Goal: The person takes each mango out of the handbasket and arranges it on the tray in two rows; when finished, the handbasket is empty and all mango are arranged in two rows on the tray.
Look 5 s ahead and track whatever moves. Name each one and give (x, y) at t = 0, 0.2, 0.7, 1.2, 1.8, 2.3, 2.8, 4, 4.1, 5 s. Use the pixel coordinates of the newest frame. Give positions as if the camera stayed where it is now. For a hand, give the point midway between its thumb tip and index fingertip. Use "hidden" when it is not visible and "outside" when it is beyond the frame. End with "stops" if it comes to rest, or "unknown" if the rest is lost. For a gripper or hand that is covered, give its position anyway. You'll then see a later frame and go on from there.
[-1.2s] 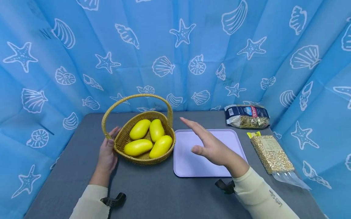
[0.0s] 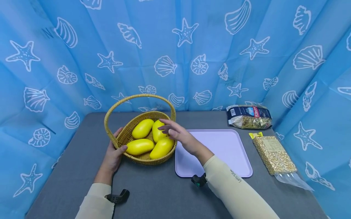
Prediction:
yellow mango: (162, 148) (162, 148) (153, 151) (151, 151) (155, 142) (170, 136) (187, 136) (196, 141) stops
right hand: (167, 125) (159, 132) (157, 152) (155, 151) (158, 142) (173, 137) (189, 136) (200, 139) (200, 139) (199, 136)

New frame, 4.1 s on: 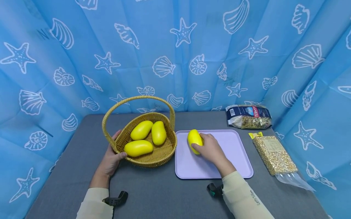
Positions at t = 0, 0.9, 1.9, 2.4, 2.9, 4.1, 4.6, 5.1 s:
right hand: (199, 139) (199, 137) (200, 131) (204, 124) (181, 131) (140, 140) (140, 147) (141, 148)

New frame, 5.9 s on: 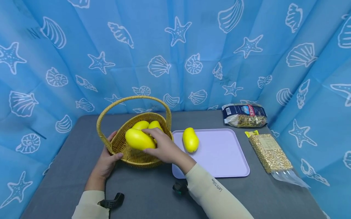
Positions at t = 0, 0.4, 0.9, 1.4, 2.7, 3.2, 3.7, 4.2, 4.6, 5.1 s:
yellow mango: (140, 139) (149, 141) (168, 141) (191, 131) (215, 133) (214, 137) stops
right hand: (146, 140) (156, 143) (174, 143) (196, 133) (220, 132) (218, 137) (219, 136) (223, 132) (225, 126) (222, 122)

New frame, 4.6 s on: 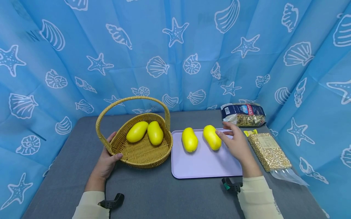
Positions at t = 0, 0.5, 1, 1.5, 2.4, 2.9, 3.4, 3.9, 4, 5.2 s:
yellow mango: (155, 133) (155, 133) (155, 133) (155, 133) (155, 133) (155, 133) (150, 133) (147, 136) (147, 136) (141, 135)
right hand: (223, 126) (220, 121) (213, 122) (188, 136) (154, 135) (147, 133) (148, 134) (150, 138) (150, 138) (145, 136)

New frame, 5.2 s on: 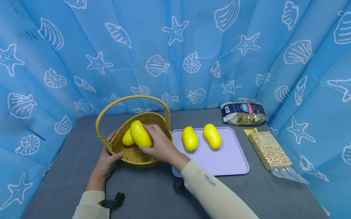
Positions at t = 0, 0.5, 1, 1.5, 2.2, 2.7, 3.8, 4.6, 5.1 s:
yellow mango: (141, 134) (149, 143) (163, 148) (176, 153) (188, 161) stops
right hand: (145, 135) (153, 145) (167, 151) (180, 154) (191, 162) (191, 162) (192, 160) (193, 160) (196, 153)

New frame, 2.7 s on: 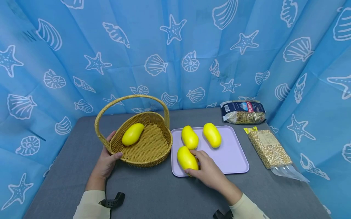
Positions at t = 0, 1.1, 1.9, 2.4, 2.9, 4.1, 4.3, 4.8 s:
right hand: (191, 161) (191, 160) (192, 159) (195, 153) (196, 142) (159, 129) (151, 129) (141, 129)

